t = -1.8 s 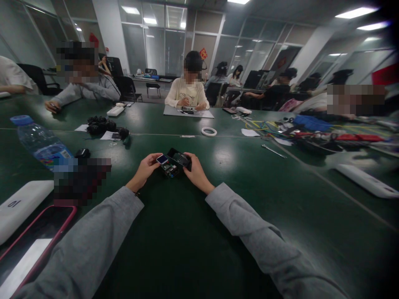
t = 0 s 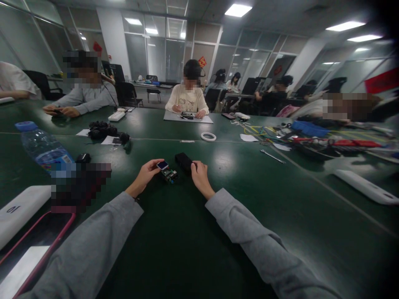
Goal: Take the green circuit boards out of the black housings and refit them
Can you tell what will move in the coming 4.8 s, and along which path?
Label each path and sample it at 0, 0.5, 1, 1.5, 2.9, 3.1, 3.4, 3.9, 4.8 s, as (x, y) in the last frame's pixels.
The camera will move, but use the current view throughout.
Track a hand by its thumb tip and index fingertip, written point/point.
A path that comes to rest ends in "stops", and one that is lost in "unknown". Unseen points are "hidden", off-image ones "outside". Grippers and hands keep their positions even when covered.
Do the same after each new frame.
black plastic housing: (185, 163) (185, 162) (184, 163) (181, 165) (384, 256) stops
left hand: (163, 168)/(164, 160) (162, 168)/(164, 160) (162, 169)/(163, 161) (161, 169)/(163, 161) (162, 171)/(164, 162) (162, 171)/(165, 164) (161, 169)/(164, 164) (157, 161)/(161, 159) (159, 166)/(159, 159)

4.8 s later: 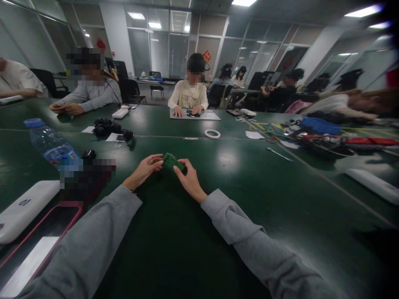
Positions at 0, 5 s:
black plastic housing: (382, 248) (297, 183)
green circuit board with small screen: (173, 164) (302, 179)
left hand: (162, 163)/(163, 156) (165, 166)/(167, 162)
right hand: (176, 167)/(177, 163) (295, 183)/(300, 183)

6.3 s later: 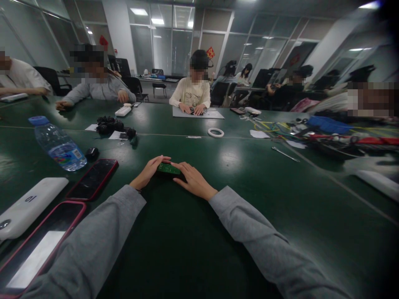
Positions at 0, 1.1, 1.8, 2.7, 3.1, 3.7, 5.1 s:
black plastic housing: (169, 172) (169, 171) (171, 171) (171, 171) (172, 172) (173, 170) (177, 164)
left hand: (163, 156)/(170, 158) (166, 158)/(169, 157) (169, 166)/(172, 159) (168, 164)/(172, 159) (168, 163)/(171, 158) (166, 158)/(170, 158) (172, 170)/(170, 156)
right hand: (175, 180)/(173, 165) (177, 179)/(172, 167) (176, 179)/(174, 163) (176, 179)/(176, 161) (176, 179)/(175, 163) (177, 178)/(173, 166) (184, 171)/(185, 157)

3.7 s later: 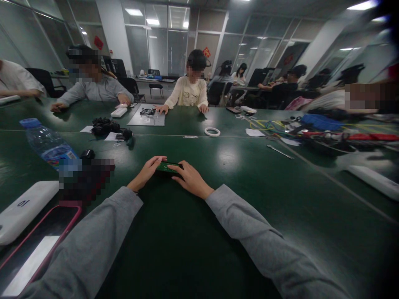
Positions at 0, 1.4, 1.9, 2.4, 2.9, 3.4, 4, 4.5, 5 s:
left hand: (162, 158)/(167, 158) (168, 170)/(166, 156) (167, 167)/(166, 155) (169, 173)/(167, 156) (163, 160)/(163, 153) (164, 161)/(165, 155) (163, 159)/(166, 156) (162, 158)/(166, 156) (160, 157)/(164, 154)
right hand: (174, 177)/(169, 166) (180, 170)/(181, 157) (185, 174)/(176, 163) (180, 171)/(183, 156) (175, 177)/(176, 164) (177, 175)/(177, 161) (180, 174)/(178, 161) (180, 174)/(178, 161) (177, 174)/(179, 161)

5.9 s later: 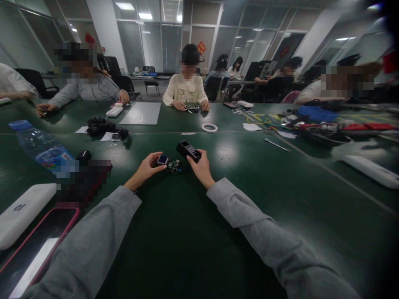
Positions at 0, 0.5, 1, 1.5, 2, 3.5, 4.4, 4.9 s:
left hand: (165, 167)/(163, 153) (162, 162)/(162, 154) (161, 161)/(163, 154) (160, 162)/(162, 154) (161, 162)/(162, 154) (167, 169)/(165, 158) (168, 171)/(167, 161) (167, 168)/(165, 155)

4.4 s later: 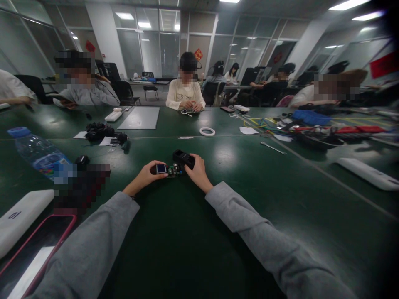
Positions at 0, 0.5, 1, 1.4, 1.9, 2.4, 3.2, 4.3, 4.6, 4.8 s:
black plastic housing: (184, 159) (184, 159) (184, 159) (184, 159) (183, 156) (176, 160) (185, 160) (177, 164) stops
left hand: (166, 175)/(166, 165) (165, 173)/(163, 160) (161, 169)/(160, 158) (161, 169)/(160, 158) stops
right hand: (187, 166)/(190, 156) (186, 166)/(189, 155) (186, 165)/(190, 156) (186, 166)/(190, 156) (185, 163)/(190, 153) (179, 168)/(183, 155) (187, 167)/(191, 158) (181, 167)/(176, 158) (182, 169)/(173, 162) (183, 169)/(173, 163)

